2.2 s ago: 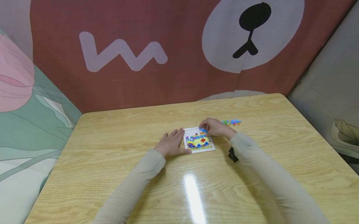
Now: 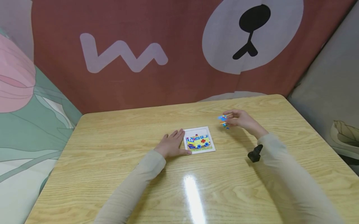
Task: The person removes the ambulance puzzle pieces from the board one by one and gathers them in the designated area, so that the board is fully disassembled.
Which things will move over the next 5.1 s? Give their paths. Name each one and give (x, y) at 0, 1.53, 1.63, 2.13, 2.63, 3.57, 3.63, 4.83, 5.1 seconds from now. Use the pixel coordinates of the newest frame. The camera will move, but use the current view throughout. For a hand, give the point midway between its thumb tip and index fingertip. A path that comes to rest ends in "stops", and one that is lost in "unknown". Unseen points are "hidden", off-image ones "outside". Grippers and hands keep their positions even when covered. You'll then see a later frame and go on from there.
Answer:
blue and orange sky puzzle piece: (223, 119) (246, 121) stops
right hand: (226, 118) (251, 119) (251, 119) (250, 120) (250, 120) (250, 115) (247, 114) (195, 137) (193, 140)

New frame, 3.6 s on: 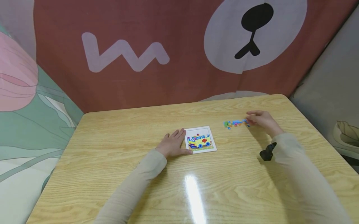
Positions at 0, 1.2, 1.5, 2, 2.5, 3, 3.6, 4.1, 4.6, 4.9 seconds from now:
ambulance windshield puzzle piece: (191, 139) (191, 139) (191, 139) (191, 139) (191, 139) (191, 139) (197, 135) (208, 130) (219, 127) (225, 126)
right hand: (249, 114) (196, 137) (194, 140) (193, 141) (193, 141) (193, 139) (200, 134) (211, 129) (223, 126) (229, 125)

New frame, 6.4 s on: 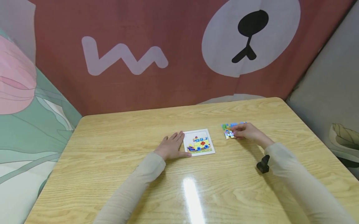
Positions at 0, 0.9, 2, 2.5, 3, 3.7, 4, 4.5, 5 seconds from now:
right hand: (234, 132) (235, 131) (219, 130) (203, 137) (199, 142) (198, 142) (198, 142) (199, 141) (199, 138)

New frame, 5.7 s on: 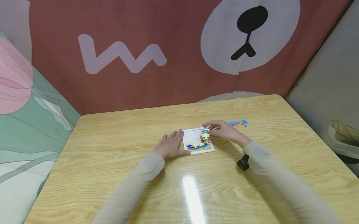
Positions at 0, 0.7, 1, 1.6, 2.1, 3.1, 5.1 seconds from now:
ambulance siren and window puzzle piece: (205, 133) (218, 128) (225, 127) (238, 124) (240, 127) (238, 131) (237, 131)
right hand: (207, 129) (222, 126) (229, 124) (242, 120) (245, 123) (242, 127) (242, 127)

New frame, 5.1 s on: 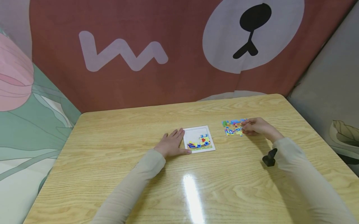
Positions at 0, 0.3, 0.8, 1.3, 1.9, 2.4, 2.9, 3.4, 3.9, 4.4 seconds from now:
right hand: (243, 126) (237, 124) (218, 129) (208, 138) (206, 140) (206, 139) (206, 138) (206, 138) (206, 138) (209, 133)

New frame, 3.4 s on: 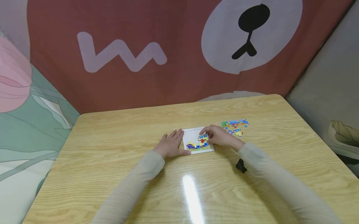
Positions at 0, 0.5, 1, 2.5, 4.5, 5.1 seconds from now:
red cross puzzle piece: (203, 138) (203, 138) (204, 135) (240, 124) (247, 129) (247, 129)
right hand: (205, 139) (205, 138) (208, 133) (246, 120) (253, 128) (253, 128)

